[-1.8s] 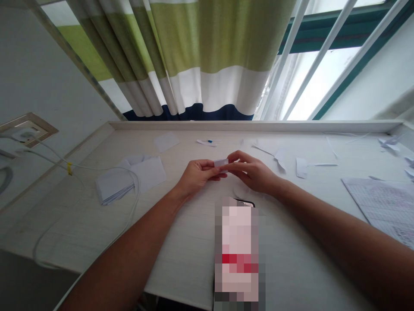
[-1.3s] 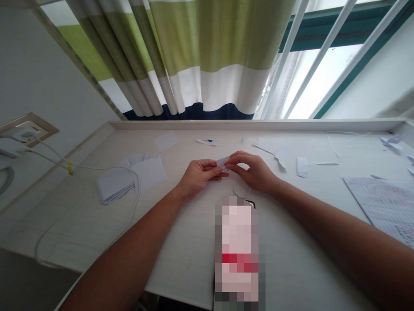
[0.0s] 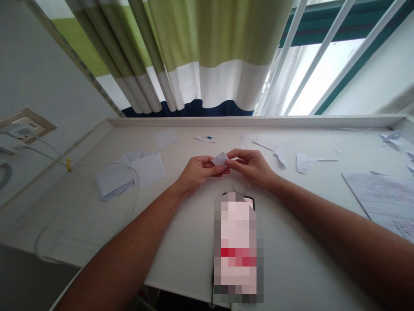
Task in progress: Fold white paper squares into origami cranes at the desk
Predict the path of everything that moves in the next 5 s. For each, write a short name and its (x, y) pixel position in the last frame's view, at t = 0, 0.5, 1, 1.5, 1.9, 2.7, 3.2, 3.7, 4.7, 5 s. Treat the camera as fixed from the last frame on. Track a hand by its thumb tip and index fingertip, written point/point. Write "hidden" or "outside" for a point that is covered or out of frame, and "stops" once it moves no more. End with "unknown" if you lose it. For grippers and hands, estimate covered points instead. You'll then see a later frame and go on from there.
right hand: (224, 162)/(222, 162) (224, 160)/(224, 162) (225, 158)/(225, 163) (232, 154)/(227, 161) (228, 163)/(226, 164) (230, 158)/(227, 153) (226, 162)/(224, 161) (226, 159)/(226, 160) (225, 158)/(226, 164) (226, 157)/(227, 165)

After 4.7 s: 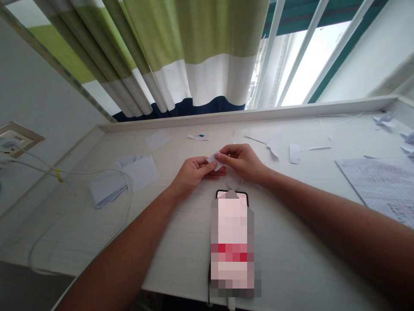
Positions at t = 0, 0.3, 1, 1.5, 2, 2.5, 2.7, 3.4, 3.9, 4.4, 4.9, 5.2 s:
small folded white paper: (214, 161) (215, 159) (214, 163) (214, 162) (217, 163) (218, 162) (217, 161) (218, 160) (216, 155) (217, 156) (212, 150) (214, 149)
left hand: (222, 161)/(221, 164) (224, 162)/(223, 166) (221, 169)/(215, 177) (225, 166)/(219, 172) (217, 157)/(219, 165) (222, 162)/(219, 169) (223, 161)/(220, 168) (223, 160)/(220, 166) (221, 157)/(220, 165) (222, 158)/(218, 167) (209, 152)/(204, 149) (213, 153)/(210, 150)
right hand: (214, 155)/(217, 160) (215, 153)/(218, 161) (214, 159)/(212, 159) (216, 159)/(210, 156) (219, 158)/(218, 159) (218, 153)/(216, 156) (213, 157)/(215, 159) (216, 150)/(220, 161) (218, 152)/(221, 158) (214, 154)/(217, 159) (220, 153)/(211, 151) (218, 156)/(211, 157)

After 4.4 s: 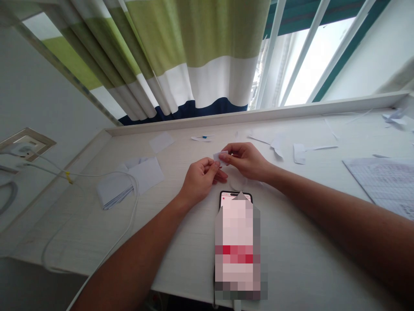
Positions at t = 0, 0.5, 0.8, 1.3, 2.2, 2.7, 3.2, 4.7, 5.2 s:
small folded white paper: (221, 157) (216, 151) (217, 150) (213, 150) (216, 153) (214, 153) (215, 153) (214, 155) (216, 157)
left hand: (226, 159)/(221, 168) (213, 153)/(207, 150) (216, 154)/(214, 152) (214, 154)/(209, 152) (221, 158)/(213, 158) (223, 158)/(219, 157) (224, 159)/(220, 157) (225, 160)/(213, 154) (224, 160)/(220, 163)
right hand: (218, 155)/(221, 160) (223, 154)/(214, 152) (222, 158)/(215, 159) (222, 160)/(211, 159) (219, 153)/(221, 153) (217, 154)/(223, 145) (216, 153)/(219, 158) (217, 150)/(223, 159) (219, 155)/(218, 145)

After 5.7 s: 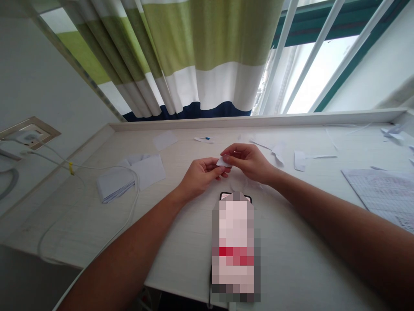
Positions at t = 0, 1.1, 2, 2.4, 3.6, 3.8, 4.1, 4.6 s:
small folded white paper: (223, 162) (225, 158) (224, 156) (222, 154) (224, 155) (225, 155) (224, 157) (217, 151)
left hand: (230, 167)/(229, 165) (224, 158)/(220, 155) (226, 159)/(222, 160) (224, 156)/(220, 158) (225, 160)/(222, 161) (225, 159)/(222, 162) (227, 161)/(224, 163) (222, 155)/(217, 157)
right hand: (222, 159)/(222, 158) (225, 155)/(225, 154) (226, 147)/(225, 148) (221, 155)/(223, 148) (221, 156)/(226, 147) (221, 156)/(226, 148) (220, 157)/(222, 148) (220, 155)/(222, 147)

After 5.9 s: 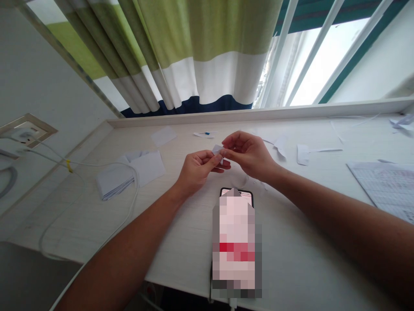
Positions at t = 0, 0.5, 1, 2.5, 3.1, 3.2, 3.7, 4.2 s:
left hand: (227, 153)/(225, 160) (224, 151)/(225, 154) (224, 152)/(226, 155) (227, 157)/(225, 156) (224, 153)/(228, 155) (223, 151)/(227, 155) (227, 154)/(227, 154) (223, 152)/(222, 151)
right hand: (217, 154)/(224, 147) (224, 149)/(222, 141) (220, 152)/(226, 145) (218, 151)/(224, 142) (221, 146)/(225, 140) stops

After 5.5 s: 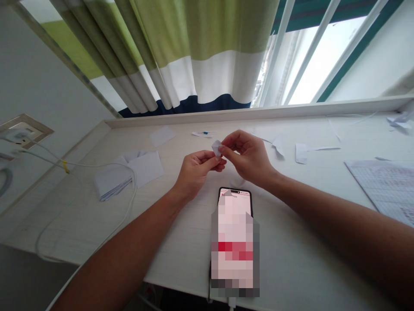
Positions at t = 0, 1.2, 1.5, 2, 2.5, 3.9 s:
small folded white paper: (217, 149) (213, 148) (214, 148) (216, 146) (238, 171) (239, 181)
left hand: (225, 155)/(222, 157) (220, 147)/(218, 159) (219, 147)/(218, 159) (221, 149)/(216, 151) (239, 173)/(235, 171) (243, 175)/(238, 171)
right hand: (218, 148)/(223, 148) (214, 149)/(216, 146) (215, 150)/(214, 146) (213, 150)/(218, 152) (237, 166)/(237, 169) (241, 175)/(242, 174)

